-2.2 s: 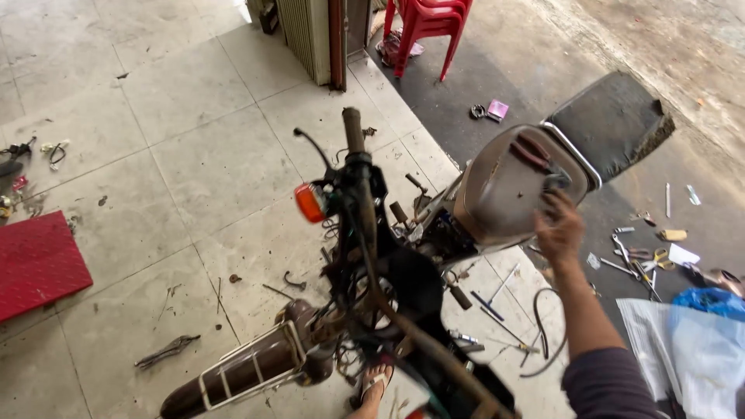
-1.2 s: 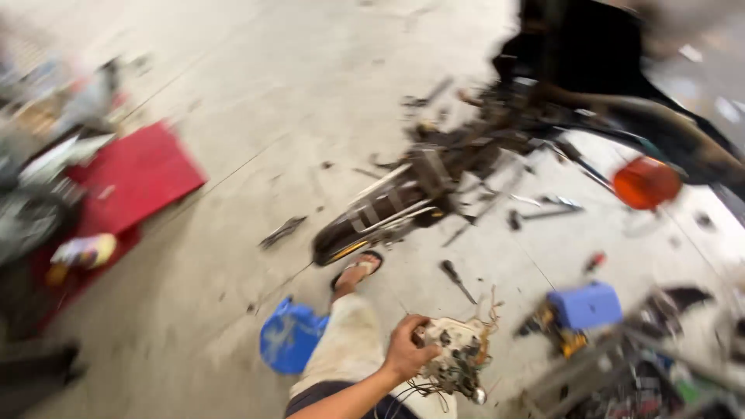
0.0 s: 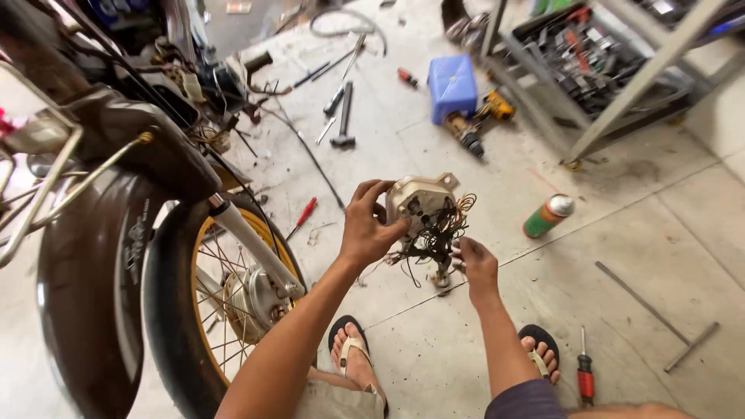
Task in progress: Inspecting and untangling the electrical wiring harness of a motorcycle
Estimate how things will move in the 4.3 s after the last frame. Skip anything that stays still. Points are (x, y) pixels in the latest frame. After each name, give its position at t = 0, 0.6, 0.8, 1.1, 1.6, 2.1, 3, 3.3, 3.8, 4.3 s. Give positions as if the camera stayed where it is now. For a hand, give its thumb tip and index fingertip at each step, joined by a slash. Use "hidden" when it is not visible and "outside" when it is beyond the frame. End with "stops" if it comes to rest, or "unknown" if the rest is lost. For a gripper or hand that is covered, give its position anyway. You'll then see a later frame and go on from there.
white instrument cluster with wiring harness: (424, 215) (426, 230) (419, 223) (422, 234) (425, 257) (415, 256) (398, 229) (395, 227) (392, 218) (391, 231)
left hand: (404, 219)/(395, 184) (398, 232)/(391, 194) (400, 230)/(390, 203) (404, 252)/(397, 209) (405, 270)/(408, 246) (393, 258)/(397, 241) (379, 240)/(382, 222) (375, 236)/(377, 217) (375, 223)/(371, 208) (377, 232)/(374, 225)
right hand: (463, 241)/(465, 239) (457, 221)/(469, 191) (444, 213)/(456, 196) (442, 215)/(443, 206) (450, 236)/(446, 231) (467, 231)/(462, 215) (482, 227)/(493, 198) (478, 237)/(488, 212) (486, 240)/(486, 233) (451, 261)/(445, 241)

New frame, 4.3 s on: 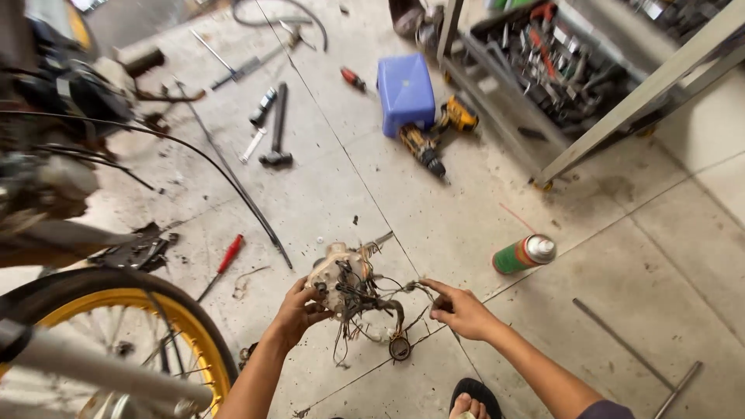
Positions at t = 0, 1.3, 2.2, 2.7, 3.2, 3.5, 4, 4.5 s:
white instrument cluster with wiring harness: (343, 286) (324, 264) (278, 267) (264, 297) (267, 282) (262, 272) (276, 262) (291, 257)
left hand: (323, 296)/(319, 275) (286, 294)/(293, 247) (245, 301)/(240, 255) (237, 330)/(224, 266) (236, 320)/(225, 267) (232, 300)/(232, 279) (250, 291)/(247, 278) (250, 303)/(262, 288)
right hand: (434, 316)/(422, 284) (404, 243)/(394, 227) (432, 167)/(411, 170) (429, 250)/(425, 232) (450, 267)/(463, 209) (411, 315)/(405, 276) (392, 306)/(371, 298) (362, 299)/(367, 262)

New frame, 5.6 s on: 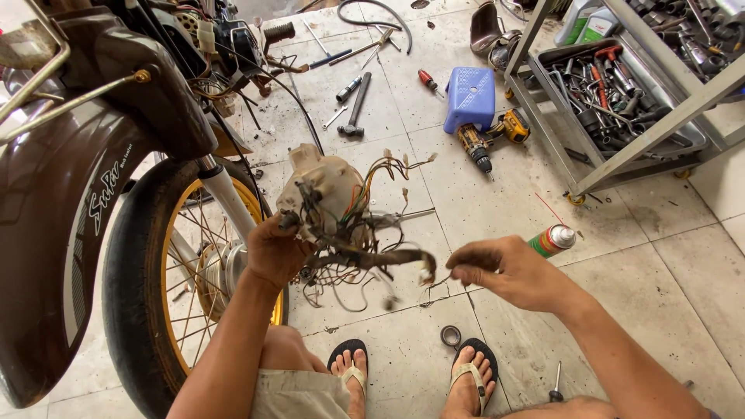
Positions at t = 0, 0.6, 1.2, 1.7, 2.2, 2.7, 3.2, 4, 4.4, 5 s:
white instrument cluster with wiring harness: (326, 209) (334, 223) (325, 208) (338, 218) (348, 222) (349, 225) (358, 229) (381, 231) (394, 261) (410, 268)
green wire with bulb socket: hidden hidden hidden (506, 268) (503, 256) (528, 268) (498, 272) hidden hidden hidden
left hand: (290, 222)/(297, 209) (293, 230)/(280, 242) (290, 227)/(294, 214) (300, 234)/(313, 193) (311, 237)/(319, 194) (311, 239)/(324, 197) (321, 240)/(333, 200) (344, 240)/(355, 201) (373, 254)/(384, 241) (398, 253)/(395, 261)
right hand: (454, 273)/(446, 268) (378, 302)/(365, 264) (454, 252)/(444, 260) (499, 227)/(491, 247) (512, 234)/(514, 256) (533, 214)/(521, 228) (499, 259)/(489, 255) (426, 264)/(414, 262) (420, 282)/(418, 278) (434, 280)/(434, 283)

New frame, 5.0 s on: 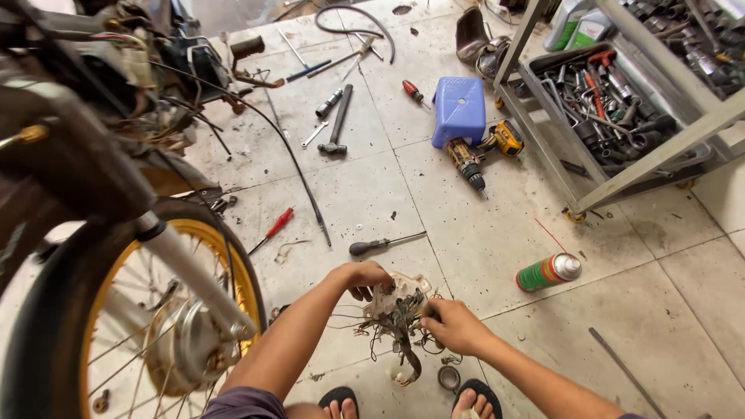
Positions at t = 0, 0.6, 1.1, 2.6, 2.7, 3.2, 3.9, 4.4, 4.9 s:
white instrument cluster with wiring harness: (399, 306) (396, 268) stops
green wire with bulb socket: hidden hidden hidden (451, 290) (453, 294) (441, 309) (437, 324) (480, 315) (459, 302)
left hand: (386, 288)/(383, 295) (381, 260)/(384, 234) (406, 295)/(408, 291) (390, 292)/(390, 287) (391, 291)/(389, 287) (403, 292)/(402, 291) (404, 292)/(402, 287) stops
right hand: (425, 322)/(426, 326) (413, 293)/(412, 297) (409, 294)/(409, 297) (467, 265)/(462, 267) (473, 268)/(465, 272) (461, 304)/(456, 300) (445, 324)/(444, 320) (485, 315)/(497, 314) (499, 323)/(490, 307)

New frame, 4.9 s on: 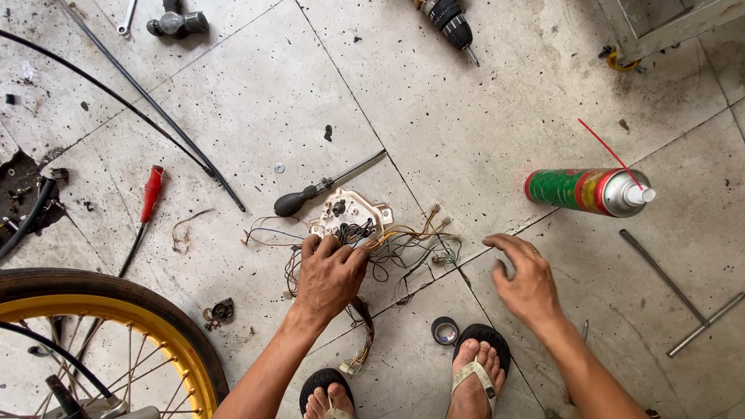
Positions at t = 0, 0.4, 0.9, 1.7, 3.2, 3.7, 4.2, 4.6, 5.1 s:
white instrument cluster with wiring harness: (348, 226) (346, 225) (355, 227) (357, 232) (353, 232) (358, 237) (358, 239) (367, 237) (365, 241)
left hand: (363, 254)/(365, 249) (374, 264)/(364, 251) (404, 290)/(397, 275) (397, 283)/(376, 288) (391, 277)/(373, 292) (387, 273)/(384, 291) (388, 264)/(366, 283) (341, 268)/(361, 230) (322, 263)/(320, 244)
right hand: (502, 263)/(489, 243) (399, 268)/(394, 249) (426, 279)/(418, 280) (391, 299)/(408, 295) (398, 279)/(409, 305) (397, 291)/(412, 312) (424, 256)/(429, 239) (424, 270)/(421, 262) (425, 283)/(424, 272)

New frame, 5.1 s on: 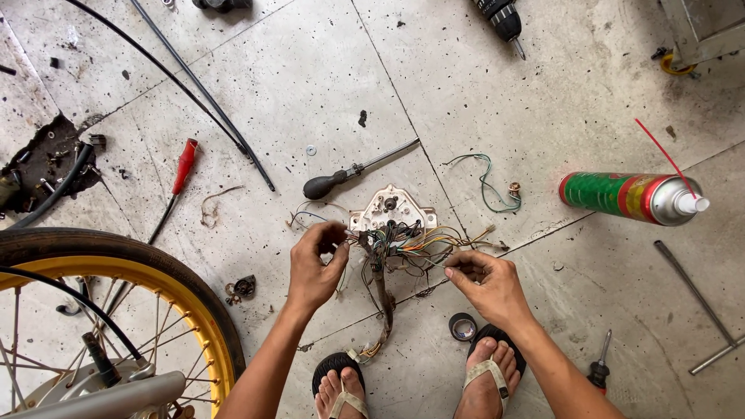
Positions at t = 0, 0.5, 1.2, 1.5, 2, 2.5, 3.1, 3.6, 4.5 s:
left hand: (346, 247)/(346, 228) (359, 286)/(356, 279) (371, 280)/(355, 249) (350, 262)/(343, 237) (355, 248)/(355, 248) (373, 250)/(372, 243) (395, 276)/(386, 263) (417, 276)/(398, 294) (413, 281)/(398, 301)
right hand: (450, 275)/(449, 264) (458, 270)/(450, 260) (412, 271)/(410, 259) (418, 259)/(414, 254) (400, 258)/(403, 252) (405, 257)/(403, 251) (398, 260)/(395, 262) (405, 255)/(402, 264) (398, 251)/(403, 275)

